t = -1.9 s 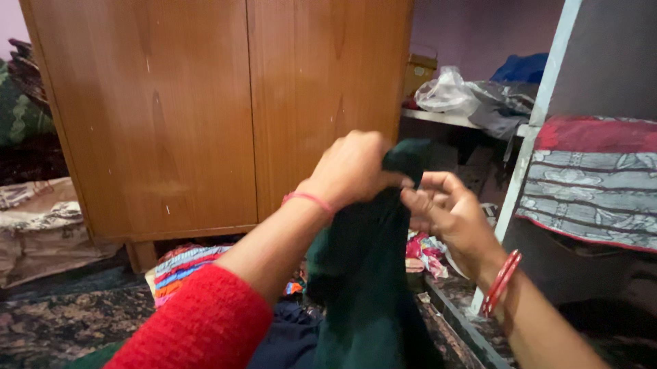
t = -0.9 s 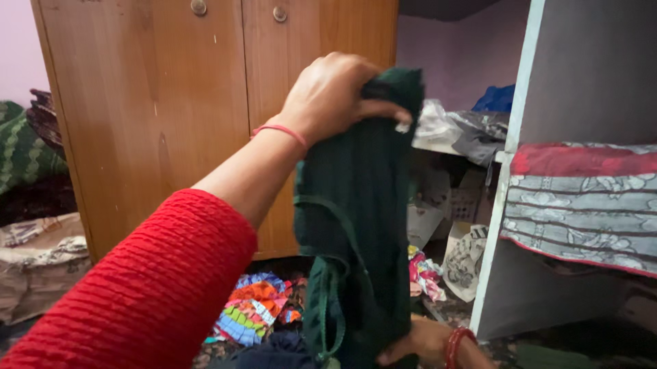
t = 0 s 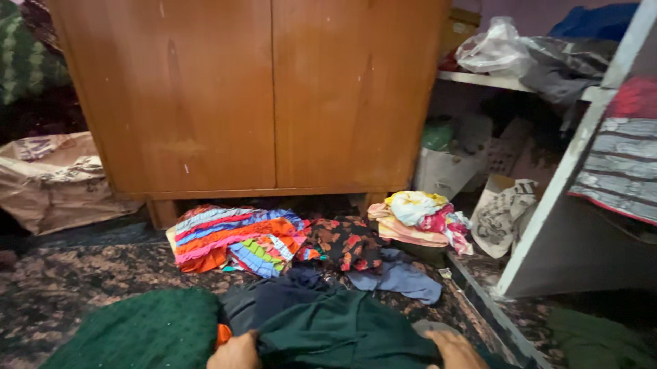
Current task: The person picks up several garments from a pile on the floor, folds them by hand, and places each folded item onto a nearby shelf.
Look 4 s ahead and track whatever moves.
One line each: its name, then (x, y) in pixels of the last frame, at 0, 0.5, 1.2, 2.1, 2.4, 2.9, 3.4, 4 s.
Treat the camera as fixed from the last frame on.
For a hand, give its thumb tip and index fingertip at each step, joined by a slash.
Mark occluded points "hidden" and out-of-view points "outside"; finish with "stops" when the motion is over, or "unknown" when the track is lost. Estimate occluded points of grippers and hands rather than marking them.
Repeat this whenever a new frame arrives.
dark green garment: (344, 333) (334, 332) (324, 329) (347, 335) (345, 343) (378, 348) (376, 335) (416, 338)
left hand: (257, 347)/(262, 329) (271, 337)/(271, 305) (261, 341)/(254, 310) (247, 345)/(239, 311) (250, 350)/(246, 312) (326, 351)/(336, 312) (317, 347)/(298, 350) (403, 318)/(404, 323)
right hand: (429, 364)/(428, 331) (389, 346)/(390, 335) (355, 353)/(368, 329) (490, 340)/(497, 312) outside/(488, 359) outside/(354, 349) (357, 355)/(358, 342) (389, 362)/(397, 345)

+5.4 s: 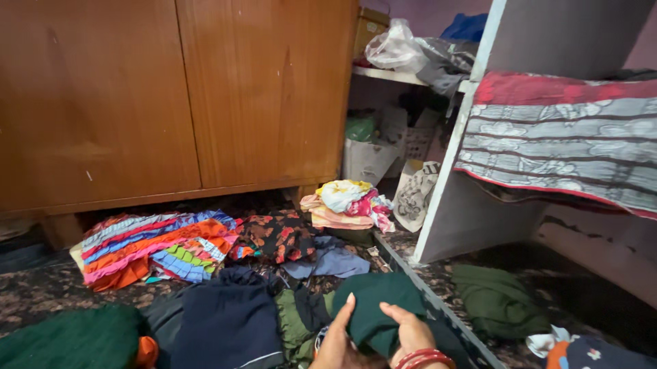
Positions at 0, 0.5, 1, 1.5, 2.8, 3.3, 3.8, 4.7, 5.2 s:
dark green garment: (378, 310) (376, 282) (378, 259) (372, 190) (403, 87) (452, 31) (605, 4) outside outside
left hand: (352, 304)/(381, 314) (362, 265)/(369, 260) (346, 222)/(371, 223) (346, 167)/(363, 169) (386, 70)/(393, 75) (433, 9)/(440, 21) outside outside (654, 27)/(631, 26)
right hand: (386, 305)/(385, 307) (417, 276)/(389, 293) (447, 228)/(393, 231) (412, 165)/(399, 167) (428, 77)/(421, 79) (485, 14)/(474, 21) outside outside outside

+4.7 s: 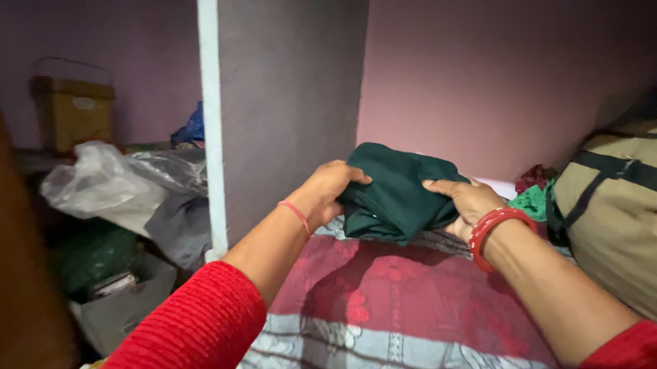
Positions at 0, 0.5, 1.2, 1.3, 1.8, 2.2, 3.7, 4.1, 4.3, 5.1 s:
dark green garment: (398, 192) (395, 183) (379, 203) (378, 203) (375, 206) (376, 207) (386, 212) (385, 209) (386, 208) (373, 228)
left hand: (368, 176)/(367, 169) (373, 170)/(357, 159) (352, 196)/(346, 181) (346, 201)/(347, 187) (365, 209)/(362, 195) (363, 223)/(361, 208) (375, 221)/(372, 203) (374, 230)/(370, 217) (373, 230)/(371, 218) (275, 301)/(272, 261)
right hand: (427, 184)/(433, 175) (415, 174)/(422, 170) (396, 200)/(401, 188) (394, 203)/(395, 193) (383, 212)/(387, 188) (378, 227)/(377, 216) (389, 218)/(390, 202) (383, 227)/(385, 215) (383, 229)/(381, 222) (274, 288)/(252, 252)

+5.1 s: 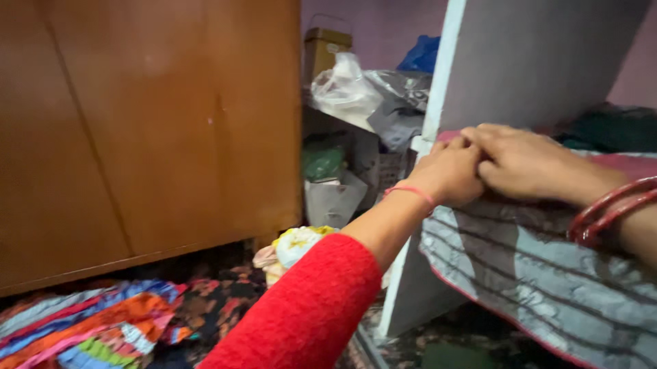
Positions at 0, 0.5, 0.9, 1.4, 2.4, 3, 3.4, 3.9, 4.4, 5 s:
navy garment with white stitching: hidden outside outside outside outside outside (311, 348) (420, 234) (600, 121) outside
left hand: (478, 179)/(480, 147) (378, 336)/(376, 303) outside outside (312, 352)/(323, 328) (302, 262)/(312, 254) (306, 224)/(321, 219) (357, 148)/(368, 148) (485, 65)/(499, 69) outside
right hand: (482, 163)/(466, 130) (371, 318)/(359, 278) outside/(328, 368) outside (321, 344)/(339, 304) (379, 297)/(343, 290) (400, 261)/(369, 244) (481, 184)/(442, 179) outside/(605, 88) outside

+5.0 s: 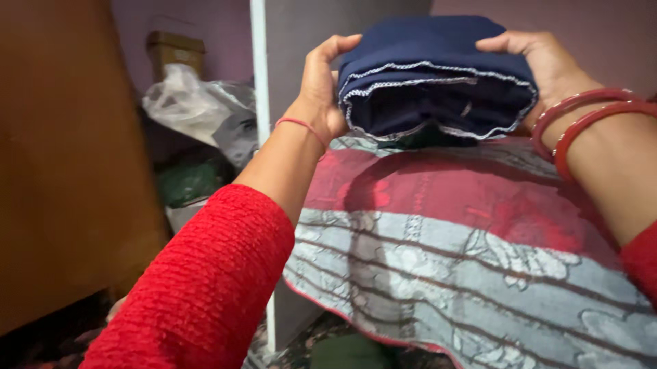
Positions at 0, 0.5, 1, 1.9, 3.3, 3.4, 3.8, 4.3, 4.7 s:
navy garment with white stitching: (436, 80) (427, 113) (415, 133) (408, 145) (397, 142) stops
left hand: (353, 34)/(390, 52) (385, 88)/(389, 96) (373, 113)/(375, 121) (401, 139)/(403, 138) (265, 291)/(275, 281) (266, 325)/(272, 319) outside outside outside
right hand: (484, 40)/(467, 55) (465, 89)/(452, 97) (452, 105)/(438, 115) (423, 142)/(418, 144) (269, 309)/(279, 293) (261, 349)/(269, 329) outside outside outside

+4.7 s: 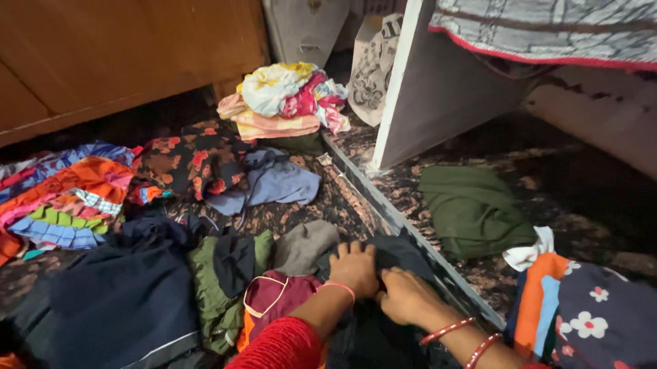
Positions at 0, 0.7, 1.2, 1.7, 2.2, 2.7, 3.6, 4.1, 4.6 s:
black garment: (378, 313) (374, 279) (372, 245) (402, 194) (401, 77) outside hidden outside outside
left hand: (380, 289)/(373, 251) (382, 273)/(360, 257) (386, 209)/(379, 191) (405, 150)/(406, 137) (359, 68)/(363, 67) outside unknown
right hand: (381, 297)/(387, 282) (382, 282)/(388, 266) (404, 226)/(413, 241) (449, 207)/(391, 209) (463, 106)/(423, 107) outside unknown

